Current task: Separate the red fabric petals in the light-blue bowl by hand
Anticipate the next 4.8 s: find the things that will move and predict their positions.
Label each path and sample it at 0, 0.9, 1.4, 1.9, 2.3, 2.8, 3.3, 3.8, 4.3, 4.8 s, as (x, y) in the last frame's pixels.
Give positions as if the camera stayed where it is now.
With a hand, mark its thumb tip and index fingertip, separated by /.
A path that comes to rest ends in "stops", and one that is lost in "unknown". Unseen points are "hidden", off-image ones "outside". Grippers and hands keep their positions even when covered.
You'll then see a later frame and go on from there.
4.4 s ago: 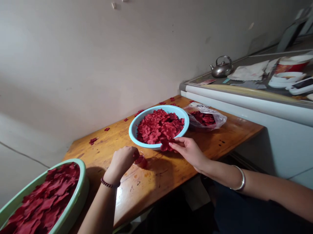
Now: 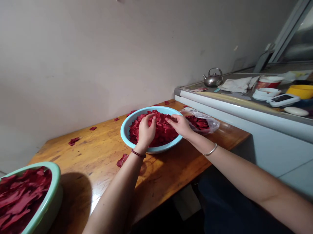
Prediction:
left hand: (155, 117)/(156, 115) (160, 120)/(160, 118) (161, 118)/(162, 120) (152, 117)/(155, 116) (153, 120)/(156, 118) (156, 122)/(158, 120) (158, 120)/(157, 122) (157, 119)/(157, 119) (163, 119)/(157, 126) (156, 116)/(157, 115)
right hand: (164, 118)/(165, 121) (163, 120)/(163, 120) (163, 120)/(165, 124) (165, 118)/(167, 119) (167, 116)/(169, 120) (166, 117)/(169, 121) (166, 118)/(170, 122) (168, 117)/(171, 121) (166, 124)/(165, 124) (164, 119)/(165, 122)

